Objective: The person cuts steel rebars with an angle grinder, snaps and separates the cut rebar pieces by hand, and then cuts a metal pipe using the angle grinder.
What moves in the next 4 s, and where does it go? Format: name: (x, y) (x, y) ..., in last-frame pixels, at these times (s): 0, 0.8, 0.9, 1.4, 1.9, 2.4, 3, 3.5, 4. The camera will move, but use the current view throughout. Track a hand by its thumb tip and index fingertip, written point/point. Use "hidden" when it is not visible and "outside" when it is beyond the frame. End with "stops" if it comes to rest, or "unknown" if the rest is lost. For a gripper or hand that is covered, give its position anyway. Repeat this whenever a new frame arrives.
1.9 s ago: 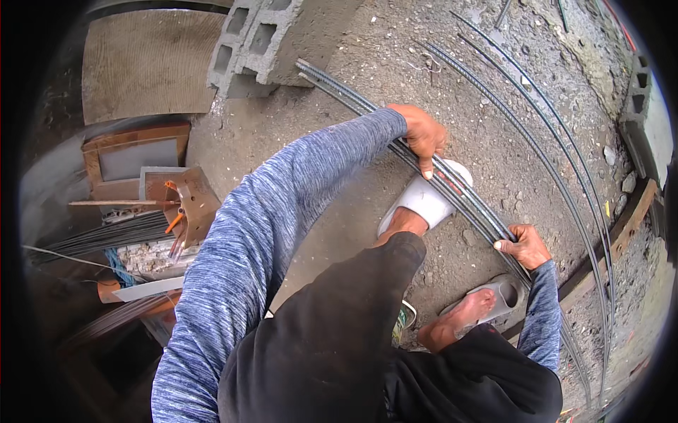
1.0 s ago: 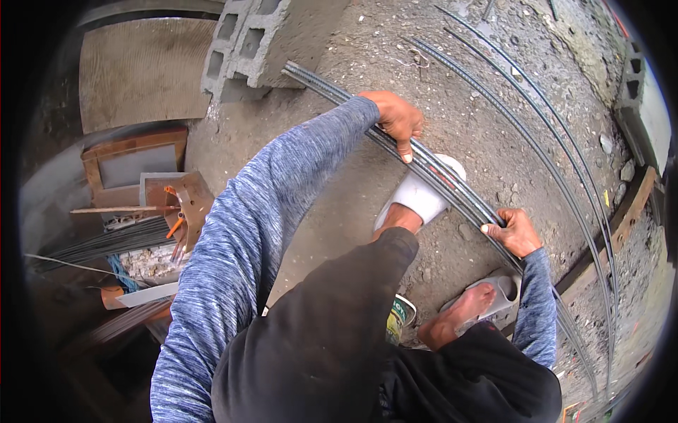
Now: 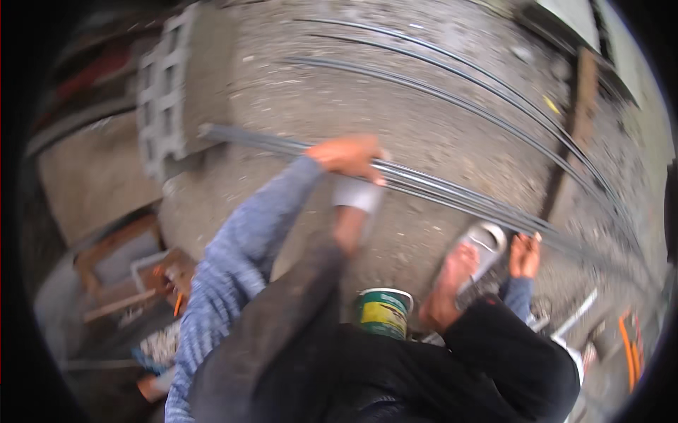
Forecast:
bundle of steel rebars: (461, 198) (461, 188) (462, 188) (459, 187) (460, 186) (459, 186) (457, 187) (476, 206) (525, 233)
left hand: (377, 185)/(375, 168) (381, 181)/(384, 167) (379, 183)/(382, 168) (374, 180)/(381, 168) (375, 181)/(382, 165) (368, 182)/(374, 167) (366, 181)/(366, 168) (358, 180)/(339, 168) (352, 158)/(340, 124)
right hand: (537, 236)/(529, 233) (540, 234)/(532, 234) (541, 234)/(533, 233) (528, 227)/(519, 228) (540, 232)/(531, 231) (534, 228)/(524, 228) (528, 226)/(519, 226) (512, 221)/(505, 224) (560, 294)/(543, 268)

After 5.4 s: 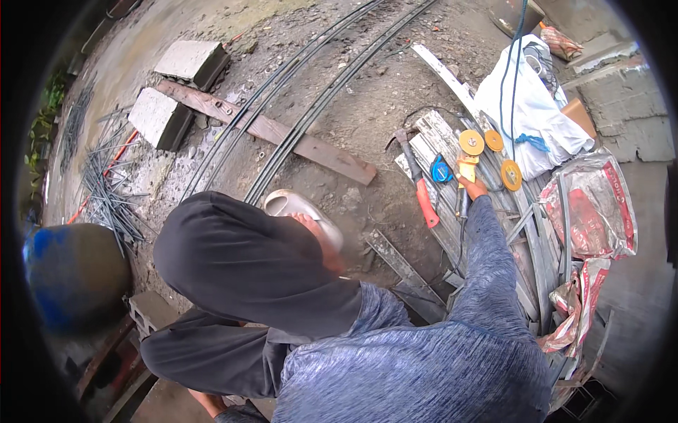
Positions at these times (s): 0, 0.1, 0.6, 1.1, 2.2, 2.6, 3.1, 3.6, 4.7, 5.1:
bundle of steel rebars: (280, 157) (280, 157) (280, 157) (280, 157) (280, 157) (280, 157) (280, 157) (275, 165) (276, 176) (275, 177)
yellow angle grinder: (467, 172) (467, 171) (454, 165) (404, 124) (393, 141) (384, 140) (379, 145) (343, 145) (331, 139) (330, 139)
left hand: (190, 372)/(190, 363) (190, 372)/(189, 364) (108, 362)/(101, 356) (336, 274)/(318, 228) (384, 274)/(381, 241) (371, 266)/(364, 230) (172, 266)/(148, 240) (253, 219)/(235, 217) (263, 217)/(248, 221) (262, 216)/(247, 221)
right hand: (456, 177)/(463, 180) (455, 175)/(461, 177) (456, 166)/(443, 168) (415, 119)/(381, 113) (420, 165)/(368, 146) (404, 153)/(358, 141) (370, 155)/(360, 153) (342, 166)/(352, 152) (330, 158)/(337, 141) (328, 158)/(335, 142)

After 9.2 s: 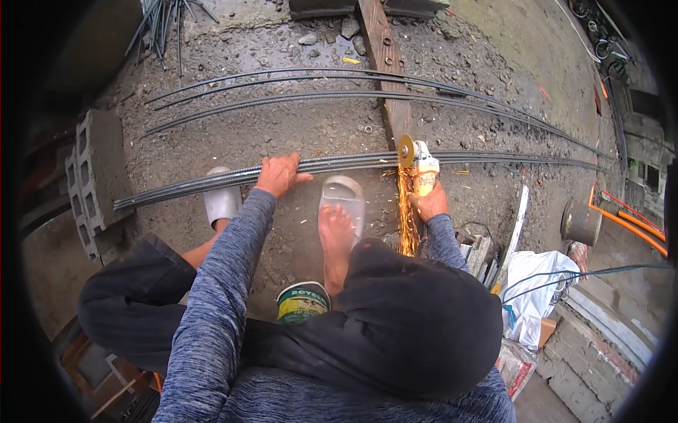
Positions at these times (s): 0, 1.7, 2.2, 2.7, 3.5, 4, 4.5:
yellow angle grinder: (425, 178) (426, 181) (424, 183) (426, 178) (426, 183) (426, 190) (426, 193)
right hand: (411, 195)/(428, 186) (413, 198)/(428, 190) (413, 200)/(428, 192) (414, 197)/(429, 188) (415, 203)/(432, 193) (416, 208)/(432, 198) (415, 211)/(431, 202)

